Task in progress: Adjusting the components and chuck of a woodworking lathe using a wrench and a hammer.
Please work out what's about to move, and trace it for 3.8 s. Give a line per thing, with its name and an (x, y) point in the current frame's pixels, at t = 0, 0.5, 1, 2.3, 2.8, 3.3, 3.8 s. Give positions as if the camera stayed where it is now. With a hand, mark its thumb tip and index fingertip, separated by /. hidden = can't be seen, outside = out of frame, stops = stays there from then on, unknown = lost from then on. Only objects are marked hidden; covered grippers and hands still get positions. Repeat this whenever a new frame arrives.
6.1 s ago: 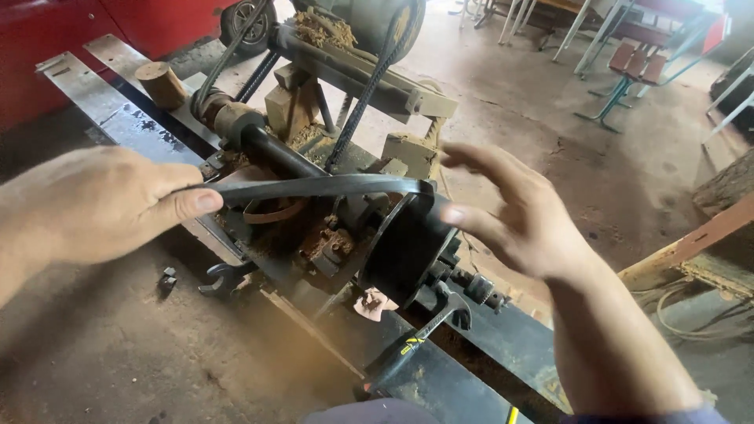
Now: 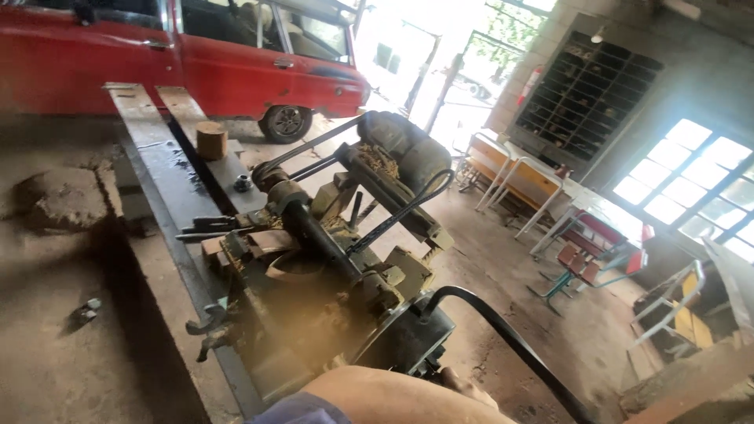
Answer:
bent metal bar wrench: hidden hidden (339, 283) (289, 269) (295, 281) (327, 249) (267, 296)

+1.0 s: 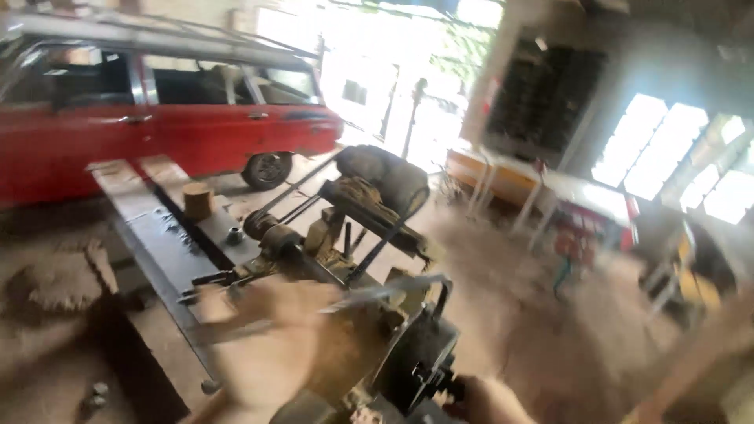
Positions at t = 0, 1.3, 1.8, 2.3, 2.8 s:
bent metal bar wrench: (336, 306) (293, 308) (301, 319) (326, 283) (276, 339)
left hand: (218, 312)/(296, 324) (212, 305)/(216, 298) (217, 303)/(211, 309) (257, 238)/(250, 245) (217, 315)/(225, 315)
right hand: (446, 407)/(453, 402) (390, 311)/(389, 311) (361, 330)/(369, 333) (380, 309)/(396, 309) (332, 367)/(335, 357)

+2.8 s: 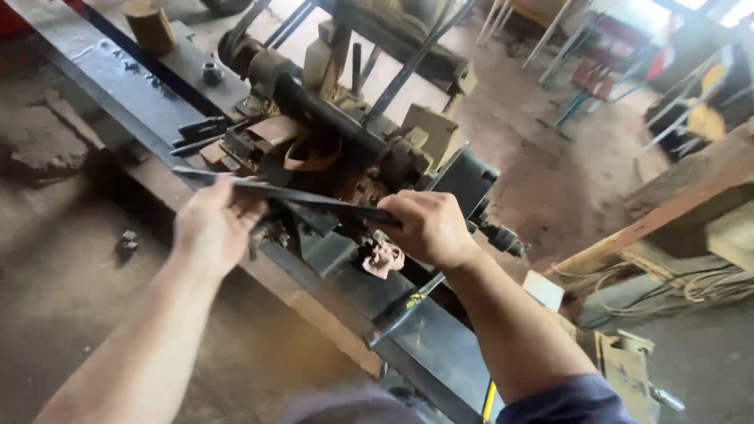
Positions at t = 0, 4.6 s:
bent metal bar wrench: (309, 200) (351, 421)
right hand: (377, 227)/(380, 217) (424, 404)/(407, 362)

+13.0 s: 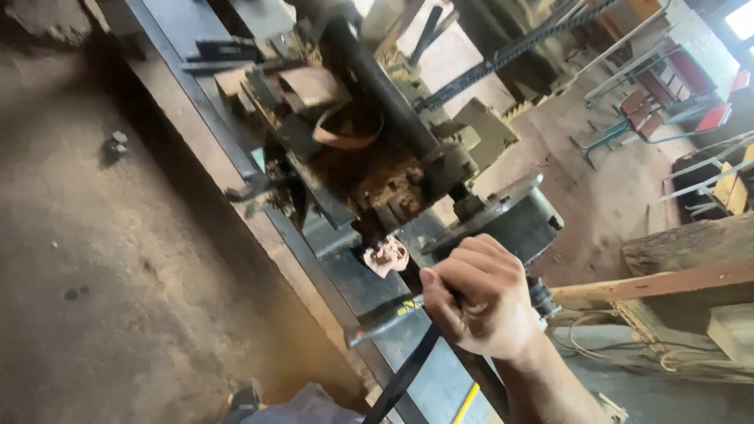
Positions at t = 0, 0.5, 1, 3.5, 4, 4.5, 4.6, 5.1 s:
bent metal bar wrench: (406, 371) (373, 314) (333, 300) (438, 341) stops
yellow pencil: (467, 403) (467, 403) (467, 403) hidden hidden (456, 403) (455, 400) (452, 375)
right hand: (426, 272)/(447, 300) outside/(502, 415) outside unknown

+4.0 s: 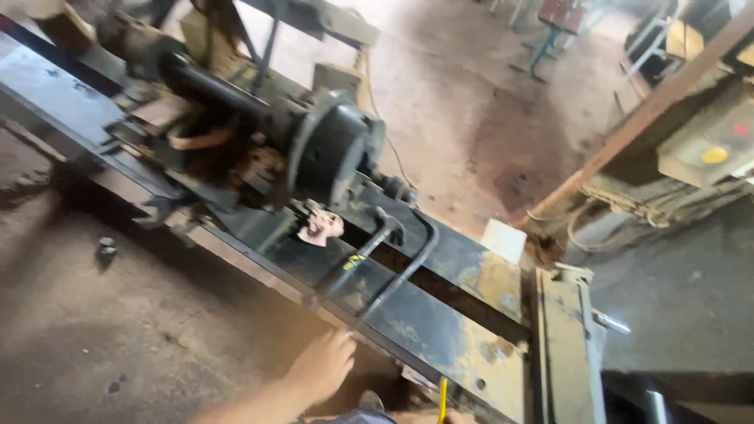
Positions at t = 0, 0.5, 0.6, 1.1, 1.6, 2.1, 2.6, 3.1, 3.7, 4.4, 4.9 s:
yellow pencil: hidden (401, 316) (399, 313) (404, 292) (402, 284) (398, 285) (398, 287) (398, 285) (396, 281) (399, 289) (354, 331)

